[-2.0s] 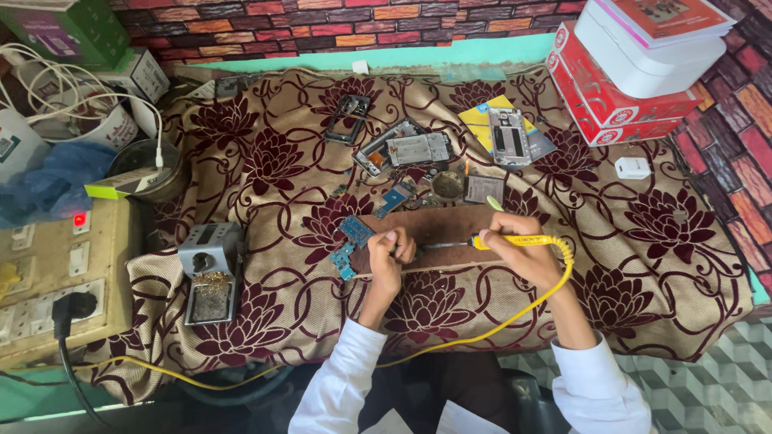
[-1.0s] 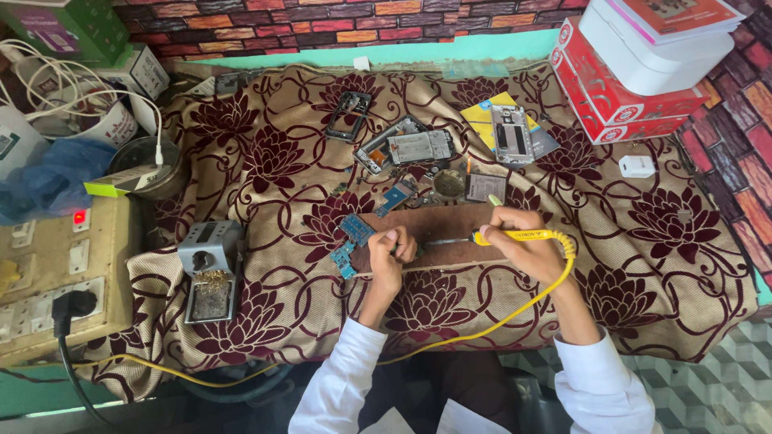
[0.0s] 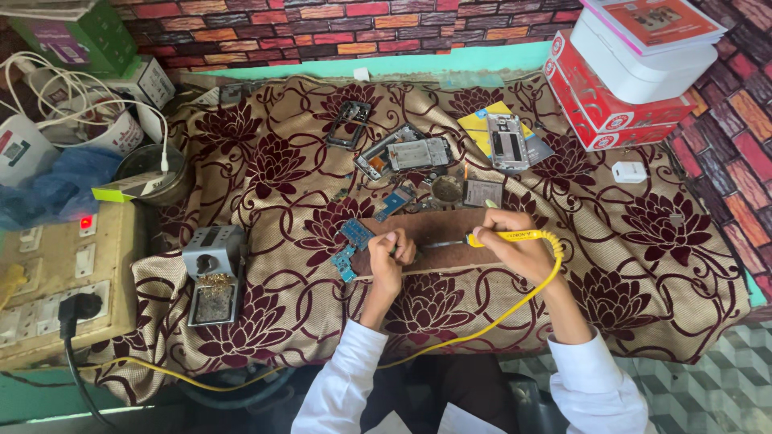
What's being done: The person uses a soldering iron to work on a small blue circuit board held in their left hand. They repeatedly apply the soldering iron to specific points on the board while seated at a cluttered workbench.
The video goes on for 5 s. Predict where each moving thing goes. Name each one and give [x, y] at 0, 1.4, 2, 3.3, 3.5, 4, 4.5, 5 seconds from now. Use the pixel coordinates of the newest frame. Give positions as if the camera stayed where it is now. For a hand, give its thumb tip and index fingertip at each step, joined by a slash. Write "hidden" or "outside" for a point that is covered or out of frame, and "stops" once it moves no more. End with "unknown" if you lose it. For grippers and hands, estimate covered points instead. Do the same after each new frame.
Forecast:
yellow soldering iron: [491, 239] [491, 241] [490, 243] [500, 238] [500, 238] [501, 240] [504, 246] [505, 247]
right hand: [476, 233]/[488, 243] [477, 235]/[489, 246] [476, 236]/[488, 247] [488, 229]/[498, 241] [487, 230]/[496, 240] [488, 232]/[498, 243] [492, 238]/[503, 250] [495, 238]/[505, 251]

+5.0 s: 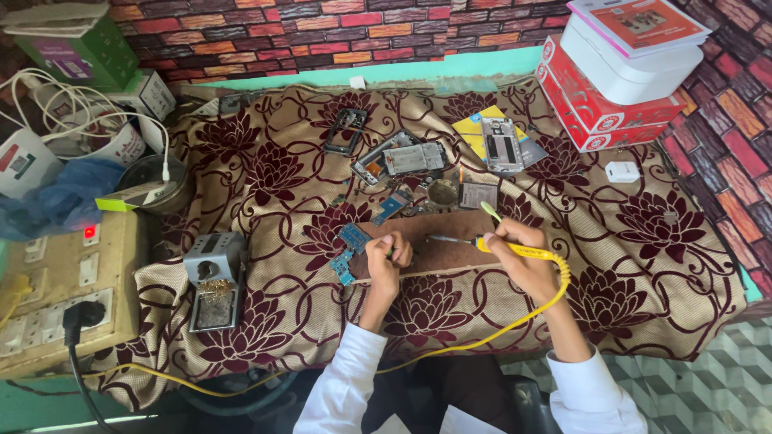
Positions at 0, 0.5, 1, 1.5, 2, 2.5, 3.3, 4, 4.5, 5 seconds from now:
yellow soldering iron: [499, 247] [506, 256] [504, 254] [502, 261] [499, 262] [502, 263] [504, 288] [486, 281] stops
right hand: [489, 238]/[499, 251] [498, 247]/[506, 256] [495, 245]/[504, 256] [493, 251]/[502, 264] [491, 253]/[502, 267] [496, 253]/[505, 268] [499, 279]/[511, 293] [478, 270]/[488, 285] stops

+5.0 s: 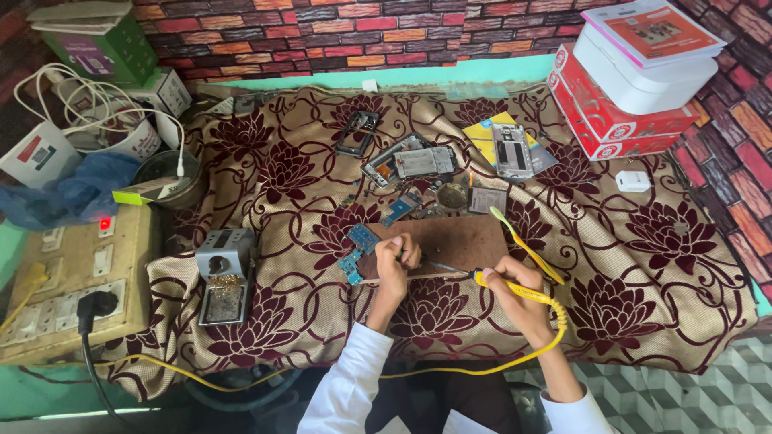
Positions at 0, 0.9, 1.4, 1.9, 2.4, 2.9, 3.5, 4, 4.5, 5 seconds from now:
yellow soldering iron: [495, 282] [495, 285] [497, 284] [497, 284] [496, 284] [498, 283] [502, 243] [481, 223] stops
right hand: [488, 273]/[498, 287] [489, 275]/[498, 289] [490, 274]/[499, 289] [490, 274]/[500, 289] [490, 274]/[500, 290] [494, 274]/[504, 289] [497, 233]/[503, 249] [475, 212]/[485, 224] stops

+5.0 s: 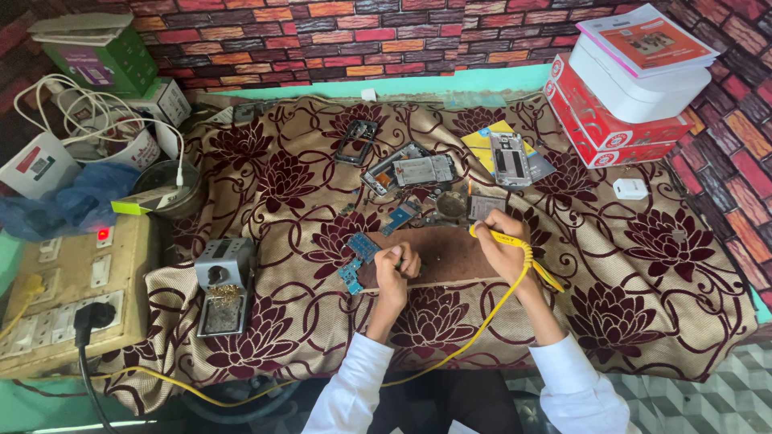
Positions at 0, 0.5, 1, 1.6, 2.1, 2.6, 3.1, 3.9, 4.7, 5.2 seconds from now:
yellow soldering iron: [485, 234] [485, 234] [488, 251] [489, 291] [486, 293] [484, 293] stops
right hand: [479, 223]/[490, 235] [479, 223]/[489, 236] [479, 240]/[487, 253] [482, 281]/[496, 296] [478, 284]/[491, 298] [476, 284]/[489, 297] [474, 285]/[487, 298] stops

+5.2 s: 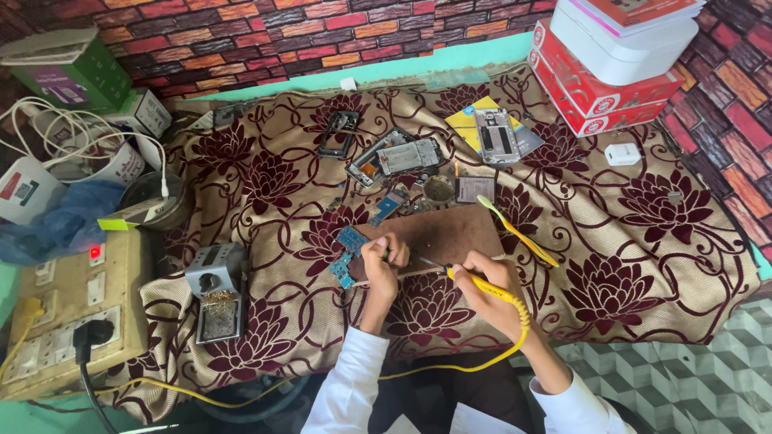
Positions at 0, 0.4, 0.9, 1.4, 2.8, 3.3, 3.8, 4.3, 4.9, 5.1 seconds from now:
yellow soldering iron: [466, 278] [466, 276] [478, 287] [477, 287] [480, 281] [477, 286] [475, 286] [474, 285] [464, 259] [447, 250]
right hand: [455, 269]/[469, 282] [455, 266]/[470, 279] [470, 279]/[479, 288] [469, 279]/[479, 289] [471, 275]/[478, 279] [469, 289]/[472, 279] [468, 288]/[474, 288] [465, 282]/[474, 288] [449, 254]/[470, 264] [435, 246]/[454, 251]

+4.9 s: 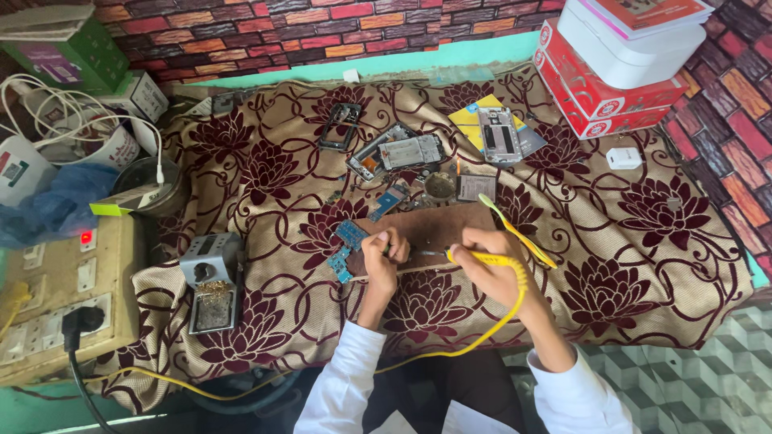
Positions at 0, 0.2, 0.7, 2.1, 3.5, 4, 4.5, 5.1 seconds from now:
yellow soldering iron: [468, 256] [452, 246] [453, 238] [478, 285] [485, 285] [477, 273] [455, 244] [467, 261]
right hand: [454, 249]/[474, 261] [440, 241]/[459, 247] [440, 235]/[460, 240] [473, 277]/[482, 294] [482, 276]/[491, 293] [468, 265]/[483, 280] [444, 239]/[465, 246] [458, 254]/[476, 268]

